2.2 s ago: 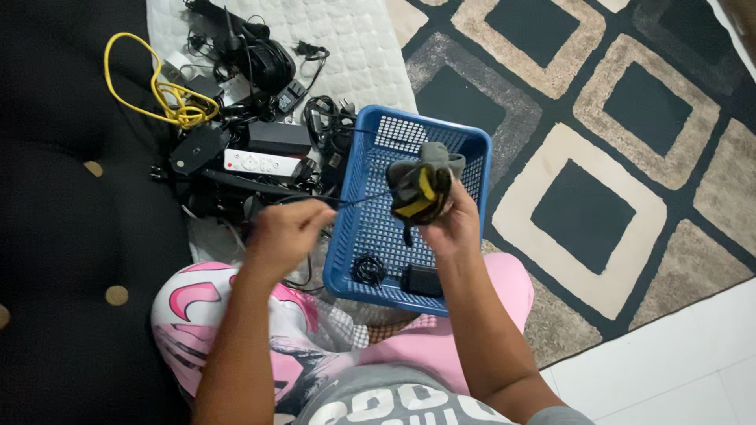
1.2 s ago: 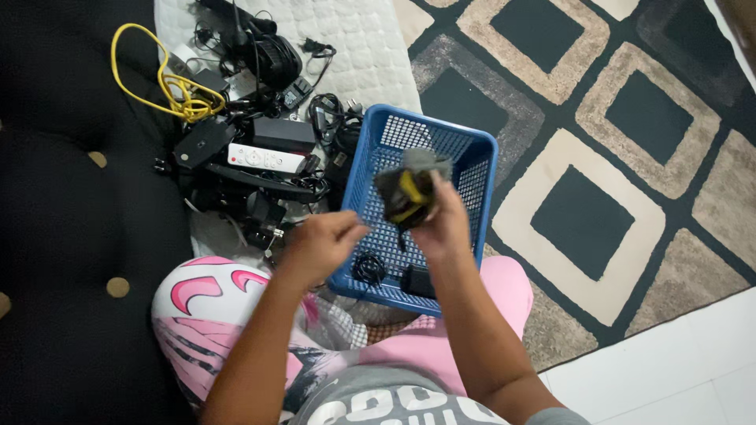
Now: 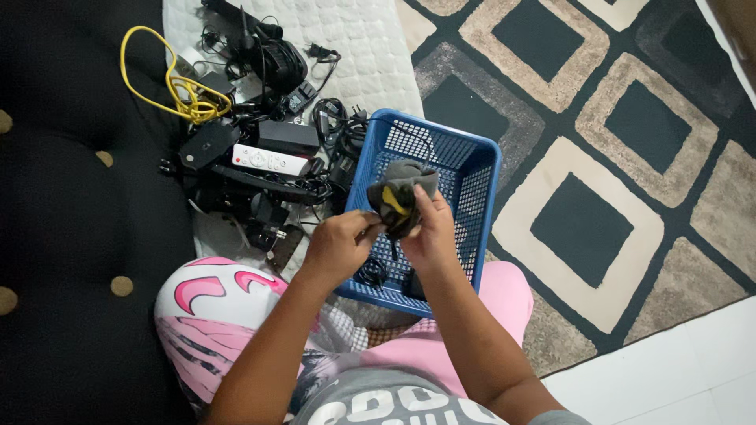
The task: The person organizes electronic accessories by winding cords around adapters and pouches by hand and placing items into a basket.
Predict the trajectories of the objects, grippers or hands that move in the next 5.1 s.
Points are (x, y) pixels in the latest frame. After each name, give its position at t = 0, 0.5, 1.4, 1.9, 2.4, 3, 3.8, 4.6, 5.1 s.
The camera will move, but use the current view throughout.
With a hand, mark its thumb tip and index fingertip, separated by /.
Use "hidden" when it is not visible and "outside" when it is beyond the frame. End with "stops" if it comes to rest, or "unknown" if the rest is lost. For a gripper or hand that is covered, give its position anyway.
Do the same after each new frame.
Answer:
grey and yellow cloth: (400, 196) (424, 208) (412, 202) (408, 194) (454, 179) (400, 195) (446, 198) (422, 173) (392, 204)
thin black cable: (378, 224) (346, 193) (338, 200) (380, 214) (347, 186) (384, 217) (347, 234) (352, 221) (352, 215)
left hand: (380, 229)/(380, 220) (333, 195)/(327, 193) (325, 205)/(315, 205) (388, 230)/(380, 214) (321, 197)/(307, 199) (387, 231)/(382, 219) (312, 227)/(309, 214) (331, 241)/(319, 243) (355, 208)/(370, 192)
right hand: (419, 186)/(410, 174) (449, 218)/(437, 183) (438, 197)/(426, 177) (426, 191)/(420, 176) (487, 174)/(469, 159) (420, 190)/(409, 174) (478, 207)/(458, 176) (449, 157)/(438, 151) (404, 212)/(390, 189)

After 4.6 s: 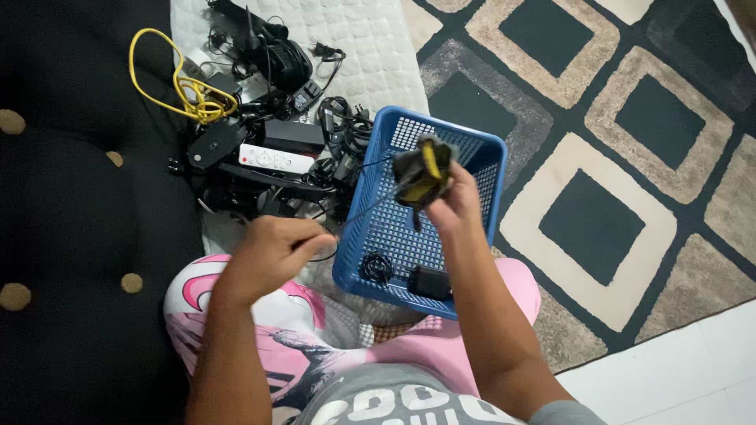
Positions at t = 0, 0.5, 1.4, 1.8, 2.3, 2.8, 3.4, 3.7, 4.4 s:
grey and yellow cloth: (423, 172) (390, 204) (462, 186) (391, 197) (431, 169) (401, 191) (446, 179) (477, 168) (451, 178)
thin black cable: (352, 221) (351, 215) (353, 198) (367, 218) (349, 198) (370, 227) (357, 201) (335, 238) (367, 208)
left hand: (330, 241)/(319, 244) (354, 208)/(370, 192) (332, 210)/(329, 209) (372, 226)/(363, 219) (336, 206)/(332, 204) (380, 242)/(374, 222) (338, 211)/(335, 209) (332, 220)/(320, 200) (363, 216)/(356, 220)
right hand: (450, 156)/(438, 150) (403, 211)/(389, 189) (505, 185)/(489, 159) (406, 190)/(398, 180) (457, 155)/(450, 142) (420, 188)/(411, 169) (471, 166)/(462, 150) (509, 159)/(502, 140) (474, 167)/(468, 157)

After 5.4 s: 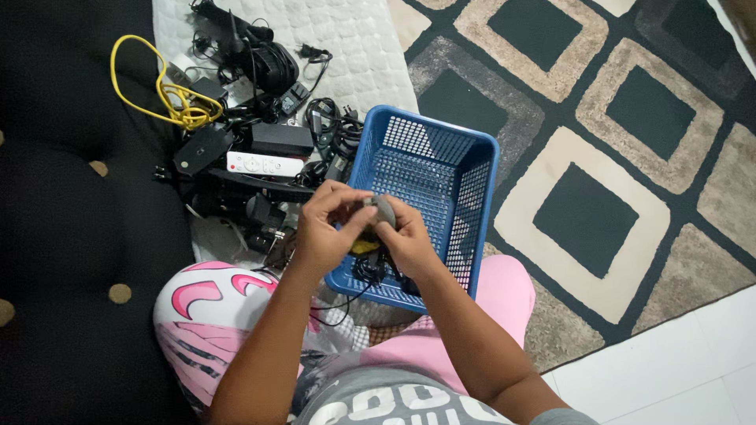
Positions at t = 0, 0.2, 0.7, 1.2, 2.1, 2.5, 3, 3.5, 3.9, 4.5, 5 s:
grey and yellow cloth: (370, 227) (362, 231) (372, 247) (325, 164) (291, 164) stops
thin black cable: (350, 295) (350, 305) (305, 208) (318, 243) (350, 216) (366, 218) (372, 220) (409, 222) (368, 236) (369, 222) (437, 192)
left hand: (370, 212)/(368, 198) (353, 202)/(351, 203) (194, 169)/(198, 172) (294, 192)/(303, 190) (335, 222)/(335, 214) (343, 222)/(348, 212) (350, 221)/(358, 216) (410, 259)/(412, 258) (365, 261)/(355, 267) (326, 240)/(331, 194) (393, 293)/(386, 278)
right hand: (376, 224)/(368, 213) (365, 229)/(360, 224) (375, 241)/(369, 236) (358, 191)/(368, 151) (419, 186)/(406, 204) (376, 249)/(362, 255) (397, 233)/(383, 240) (440, 192)/(434, 159) (381, 234)/(372, 219) (393, 223)/(390, 232) (467, 187)/(446, 177)

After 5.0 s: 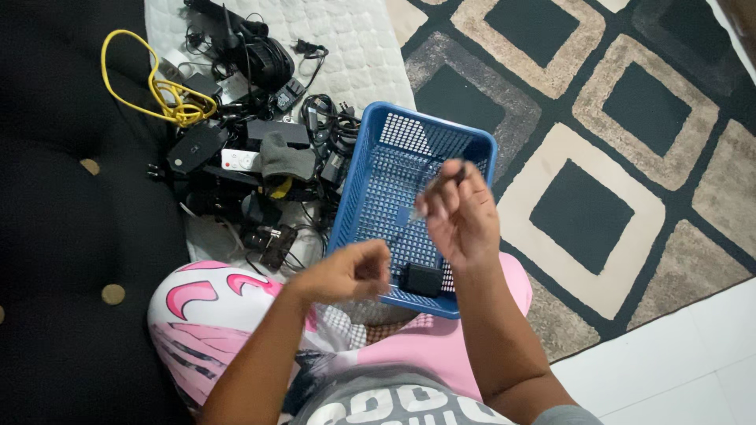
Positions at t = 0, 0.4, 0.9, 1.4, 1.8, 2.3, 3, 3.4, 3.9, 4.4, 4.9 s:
thin black cable: (435, 189) (381, 213) (381, 236) (415, 197) (385, 234) (419, 195) (401, 233) (446, 211) (432, 235) (430, 218) (402, 226)
left hand: (391, 291)/(384, 276) (322, 280)/(342, 261) (321, 215)/(320, 211) (411, 294)/(408, 293) (349, 202)/(349, 209) (416, 268)/(423, 286) (360, 214)/(358, 210) (426, 261)/(424, 264) (431, 248)/(416, 243) (415, 227)/(421, 226) (413, 282)/(406, 289)
right hand: (464, 184)/(443, 174) (396, 210)/(382, 206) (424, 252)/(413, 275) (417, 192)/(412, 171) (395, 246)/(378, 256) (413, 201)/(417, 164) (418, 241)/(406, 248) (447, 208)/(443, 187) (439, 234)/(429, 252) (453, 223)/(436, 224) (412, 235)/(399, 223)

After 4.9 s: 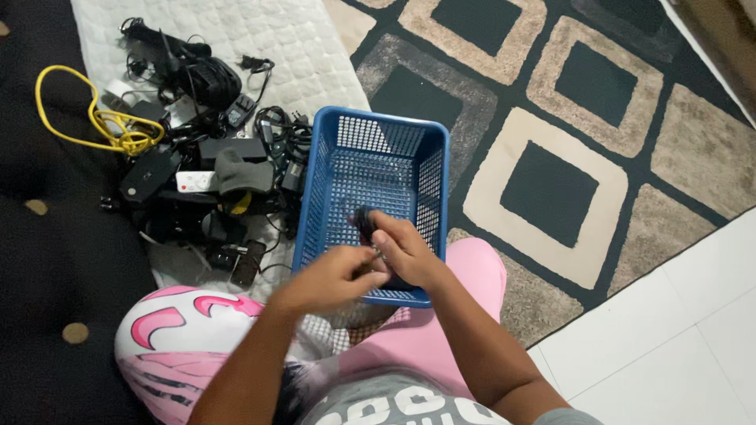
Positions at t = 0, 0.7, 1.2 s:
thin black cable: (365, 224) (348, 230) (347, 228)
left hand: (383, 279)/(377, 287) (327, 212)/(353, 218) (334, 208)/(334, 207)
right hand: (376, 232)/(363, 222) (356, 240)/(341, 239) (348, 227)/(337, 211)

